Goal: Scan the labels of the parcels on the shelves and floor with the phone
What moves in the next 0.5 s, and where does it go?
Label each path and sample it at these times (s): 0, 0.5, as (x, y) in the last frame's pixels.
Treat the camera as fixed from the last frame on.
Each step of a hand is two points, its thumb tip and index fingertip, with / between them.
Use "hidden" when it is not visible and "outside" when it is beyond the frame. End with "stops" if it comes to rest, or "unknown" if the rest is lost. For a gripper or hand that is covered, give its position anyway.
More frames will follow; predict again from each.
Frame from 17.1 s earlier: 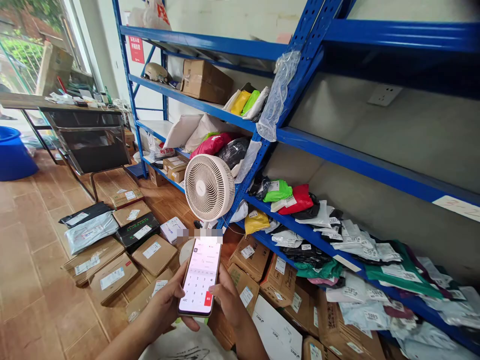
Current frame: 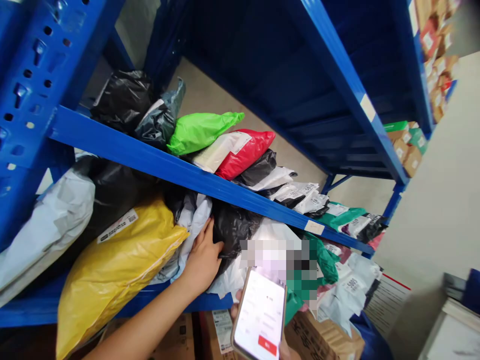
smartphone: (260, 312) (233, 258)
pale grey-blue plastic mailer: (189, 232) (191, 217)
left hand: (216, 252)/(223, 252) (194, 251)/(206, 230)
right hand: (279, 327)/(258, 285) (220, 264)/(229, 248)

